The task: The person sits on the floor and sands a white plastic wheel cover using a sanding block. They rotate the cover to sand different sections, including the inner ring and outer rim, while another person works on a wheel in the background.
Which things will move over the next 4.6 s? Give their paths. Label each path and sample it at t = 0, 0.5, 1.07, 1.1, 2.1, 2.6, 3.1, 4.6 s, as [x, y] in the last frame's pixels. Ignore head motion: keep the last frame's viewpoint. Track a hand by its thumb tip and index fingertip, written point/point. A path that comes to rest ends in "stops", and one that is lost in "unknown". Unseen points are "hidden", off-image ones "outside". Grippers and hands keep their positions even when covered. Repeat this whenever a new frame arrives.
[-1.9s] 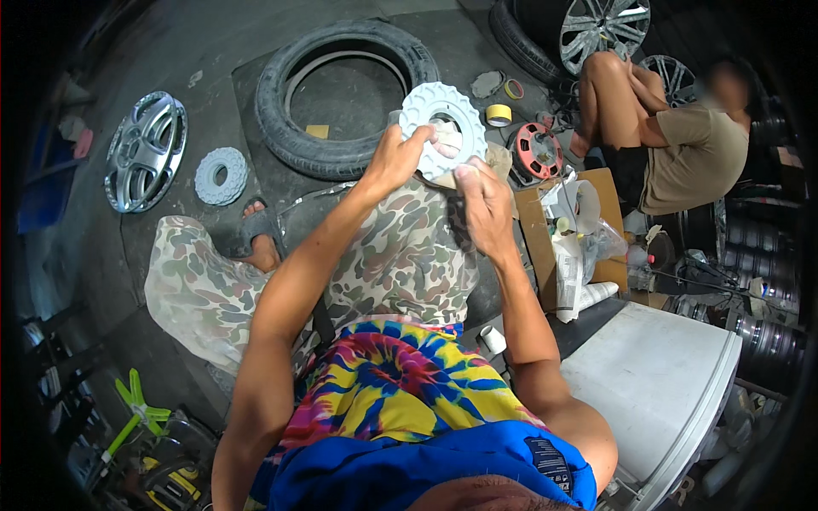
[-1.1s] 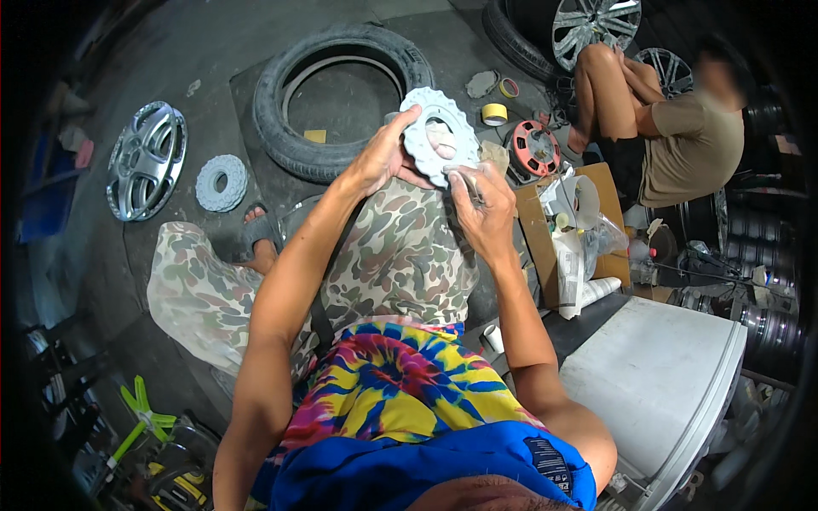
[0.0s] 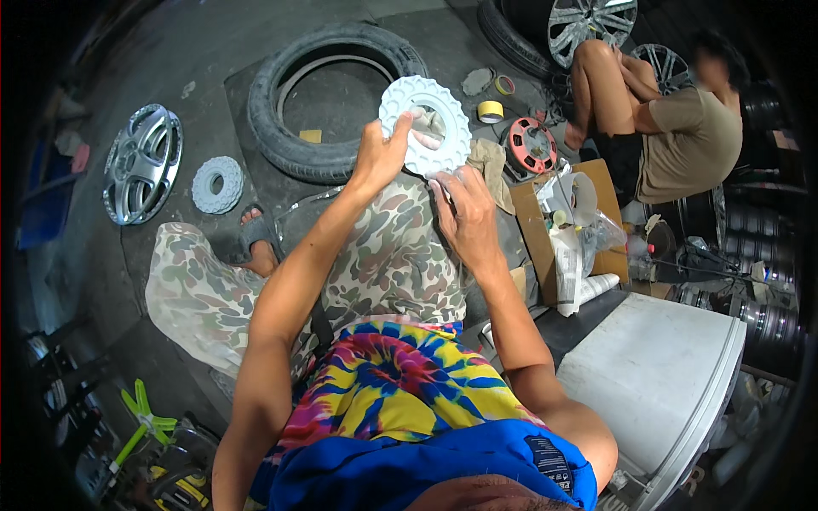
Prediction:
left hand: [411, 111]/[425, 118] [414, 113]/[422, 126] [396, 104]/[427, 121] [395, 105]/[427, 121] [401, 111]/[416, 138] [405, 115]/[422, 137] [407, 115]/[430, 139] [399, 111]/[416, 134]
right hand: [438, 187]/[439, 180] [433, 169]/[433, 163] [434, 172]/[432, 163] [431, 175]/[430, 165] [422, 169]/[421, 166] [422, 184]/[422, 172] [422, 192]/[424, 186] [428, 182]/[428, 179]

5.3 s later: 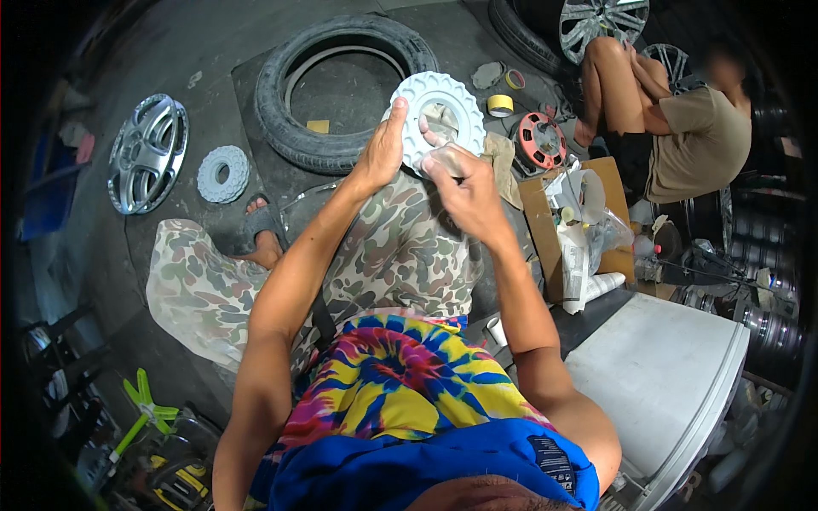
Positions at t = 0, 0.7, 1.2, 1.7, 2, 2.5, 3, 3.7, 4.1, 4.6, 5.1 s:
white plastic ring-shaped wheel cover: [437, 123] [438, 123] [442, 123] [445, 123] [445, 128] [447, 147] stops
small gray sanding pad: [441, 162] [441, 189] [430, 173] [423, 146] [434, 142] [441, 139] [436, 147] [443, 178] [441, 177] [482, 172] [425, 149]
left hand: [394, 95]/[430, 114] [401, 94]/[443, 113] [406, 97]/[438, 127] [400, 96]/[439, 116] [402, 95]/[441, 114] [413, 98]/[432, 123] [418, 102]/[431, 125] [419, 107]/[430, 130] [416, 109]/[426, 136] [413, 106]/[425, 134] [405, 97]/[420, 128]
right hand: [428, 168]/[429, 163] [435, 191]/[434, 183] [428, 174]/[425, 165] [425, 154]/[422, 147] [428, 147]/[428, 137] [442, 152]/[440, 131] [438, 155]/[435, 140] [442, 181]/[441, 172] [436, 181]/[434, 168] [473, 182]/[475, 166] [419, 163]/[416, 141]

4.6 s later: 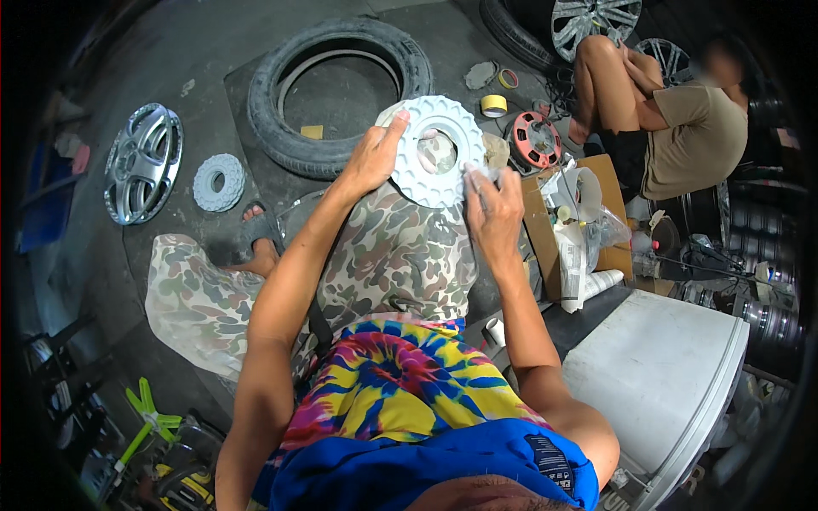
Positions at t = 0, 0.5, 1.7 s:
small gray sanding pad: [476, 174] [417, 152] [418, 169]
right hand: [467, 184]/[468, 168] [411, 167]/[407, 145] [416, 191]/[411, 167]

